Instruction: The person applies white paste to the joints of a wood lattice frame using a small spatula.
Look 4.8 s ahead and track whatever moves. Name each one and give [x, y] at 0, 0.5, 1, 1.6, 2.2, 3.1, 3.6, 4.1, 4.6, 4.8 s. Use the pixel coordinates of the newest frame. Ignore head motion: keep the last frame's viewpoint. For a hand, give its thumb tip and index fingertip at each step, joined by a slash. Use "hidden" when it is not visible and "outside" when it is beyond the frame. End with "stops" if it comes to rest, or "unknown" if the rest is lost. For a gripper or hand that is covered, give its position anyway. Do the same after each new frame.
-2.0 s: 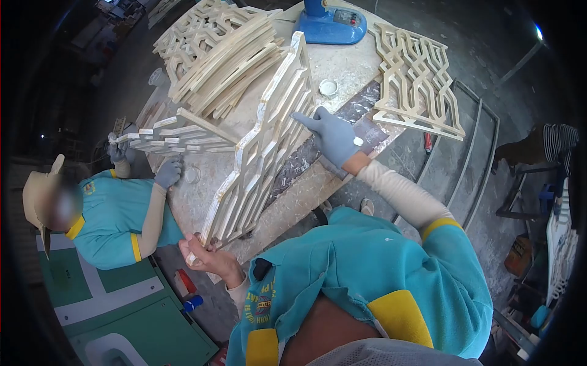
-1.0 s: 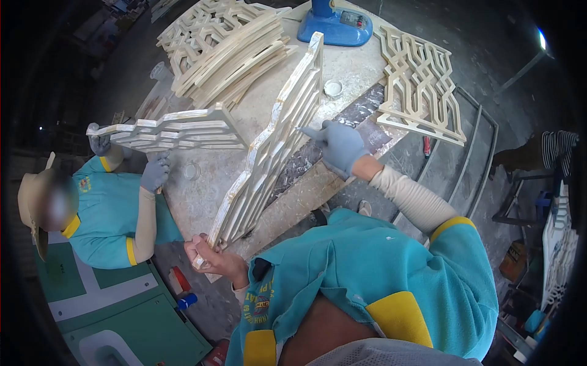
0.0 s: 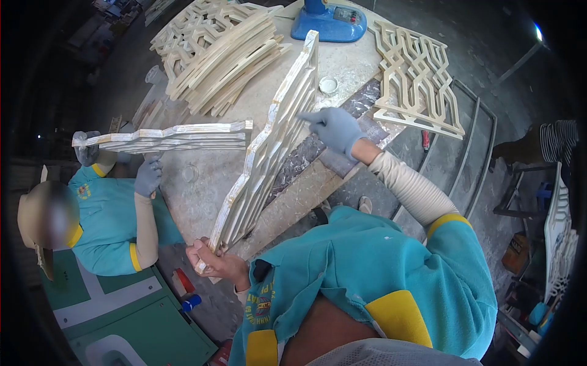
small spatula: [303, 117] [304, 121] [298, 136] [299, 127] [333, 83] [342, 90] [321, 100] [316, 109] [319, 96] [314, 113]
right hand: [316, 129]/[299, 116] [318, 132]/[298, 118] [310, 147]/[292, 136] [314, 132]/[297, 128] [342, 81]/[343, 78] [348, 93]/[345, 95] [337, 102]/[317, 102] [335, 110]/[314, 109] [333, 106]/[313, 102] [328, 116]/[311, 112]

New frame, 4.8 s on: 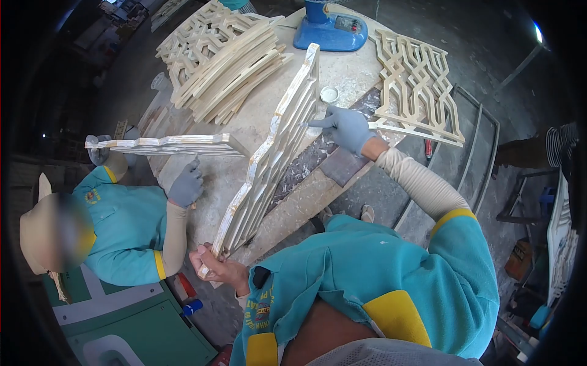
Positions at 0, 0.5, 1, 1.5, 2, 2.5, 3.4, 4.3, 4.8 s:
small spatula: [314, 124] [318, 118] [324, 100] [322, 104] [317, 108] [307, 132] [319, 125] [314, 138] [304, 144]
left hand: [197, 248]/[212, 255] [197, 248]/[212, 254] [199, 249]/[215, 257] [197, 247]/[212, 255] [195, 245]/[211, 253] [195, 245]/[210, 252] [190, 236]/[202, 250] [194, 241]/[209, 254] [194, 249]/[208, 251]
right hand: [327, 127]/[311, 122] [326, 128]/[309, 121] [334, 108]/[323, 100] [333, 111]/[323, 106] [329, 119]/[314, 110] [322, 135]/[305, 126] [328, 140]/[320, 120] [322, 142]/[315, 139] [317, 153]/[303, 141]

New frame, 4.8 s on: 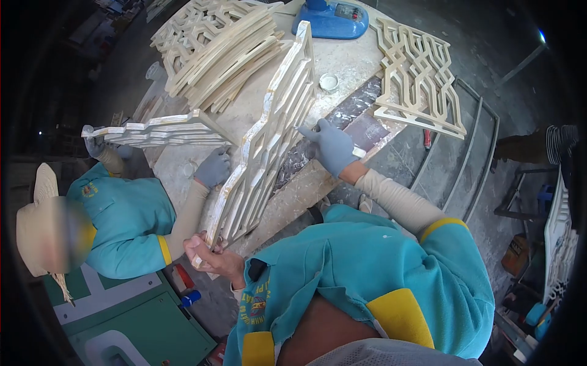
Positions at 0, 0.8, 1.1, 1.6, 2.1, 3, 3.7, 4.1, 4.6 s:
wooden lattice frame: [266, 143] [265, 142] [265, 142] [264, 143] [262, 144] [255, 144] stops
small spatula: [304, 131] [305, 126] [303, 127] [310, 117] [334, 109] [333, 83] [309, 101] [305, 114] [308, 106]
left hand: [191, 240]/[205, 242] [189, 237]/[204, 242] [188, 235]/[203, 239] [188, 234]/[205, 239] [180, 236]/[193, 240] [174, 234]/[185, 237] [171, 230]/[181, 235] [173, 232]/[184, 237] [176, 235]/[183, 236]
right hand: [317, 140]/[302, 128] [317, 140]/[302, 126] [316, 138]/[298, 125] [325, 130]/[306, 115] [340, 116]/[329, 112] [338, 87]/[335, 86] [328, 103]/[306, 101] [320, 125]/[299, 116] [320, 116]/[303, 105]

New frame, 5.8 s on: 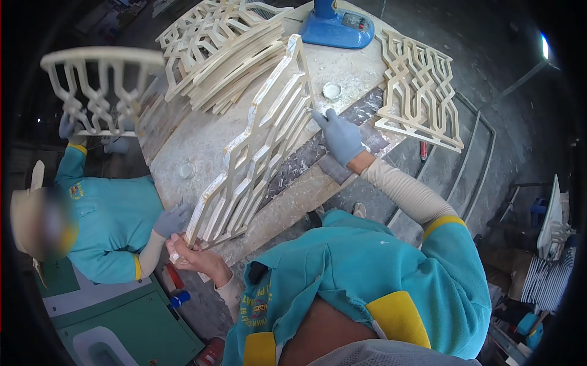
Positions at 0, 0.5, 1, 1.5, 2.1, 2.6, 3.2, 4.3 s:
small spatula: [316, 115] [311, 110] [303, 124] [292, 133] [318, 100] [333, 92] [325, 112] [305, 130]
right hand: [325, 126]/[321, 117] [319, 125]/[310, 110] [313, 138]/[301, 124] [307, 144]/[289, 130] [332, 114]/[320, 101] [340, 88]/[342, 86] [336, 113]/[328, 111] [321, 134]/[301, 133]

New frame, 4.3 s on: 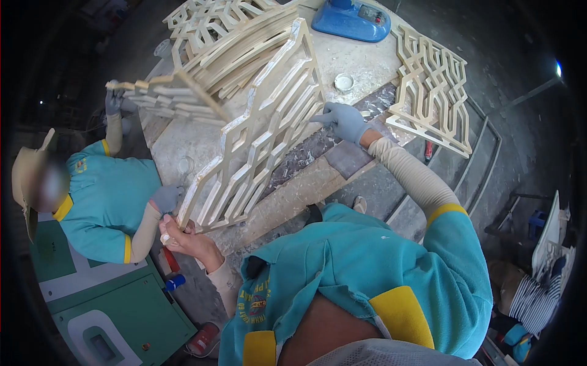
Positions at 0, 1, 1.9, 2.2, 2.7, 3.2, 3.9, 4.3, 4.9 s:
wooden lattice frame: [259, 137] [301, 193] [297, 190] [274, 174] [255, 150] [252, 145] [253, 145] [258, 179] [258, 203]
small spatula: [314, 120] [315, 104] [297, 116] outside [325, 115] [325, 114] [326, 128] [349, 84] [351, 75]
left hand: [163, 217]/[174, 223] [269, 285]/[264, 281] [260, 280]/[255, 279] [202, 254]/[213, 262] [167, 225]/[177, 233] [163, 222]/[173, 228] [167, 225]/[178, 234] [157, 264]/[165, 271] [162, 285]/[167, 293]
right hand: [330, 126]/[309, 123] [322, 95]/[317, 95] [309, 111]/[296, 110] [349, 12]/[332, 2] [338, 124]/[322, 115] [337, 125]/[321, 112] [339, 139]/[327, 129] [356, 77]/[356, 74] [362, 73]/[364, 72]

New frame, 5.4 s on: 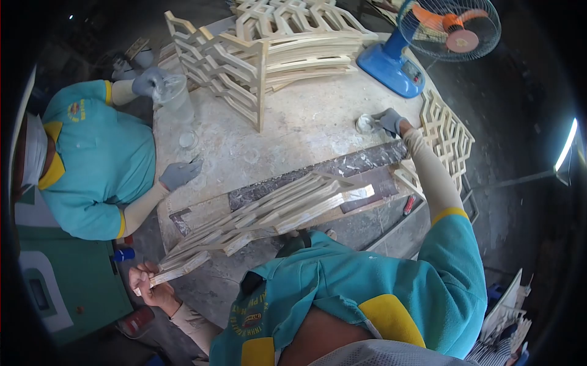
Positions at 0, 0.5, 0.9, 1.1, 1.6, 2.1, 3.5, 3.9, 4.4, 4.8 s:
wooden lattice frame: [257, 218] [251, 226] [234, 229] [232, 225] [227, 222] [223, 222] [240, 220] [242, 219] [242, 220] [270, 217]
small spatula: [374, 121] [283, 134] [262, 138] [265, 135] [262, 138] [237, 137] [267, 130] [271, 132] [281, 125] [307, 126]
small cup of white paste: [366, 124] [271, 141] [241, 148] [220, 146] stops
left hand: [142, 275]/[144, 282] [147, 280]/[150, 286] [150, 282]/[154, 286] [149, 280]/[153, 285] [148, 275]/[151, 280] [147, 274]/[151, 278] [150, 271]/[152, 275] [151, 270]/[151, 276] [149, 266]/[151, 271] [165, 264]/[164, 270]
right hand: [374, 124]/[371, 119] [285, 137]/[279, 133] [264, 141]/[261, 139] [268, 135]/[268, 135] [275, 132]/[268, 134] [265, 124]/[240, 132] [287, 133]/[274, 125] [288, 136]/[276, 128] [299, 134]/[286, 123] [327, 131]/[316, 122]

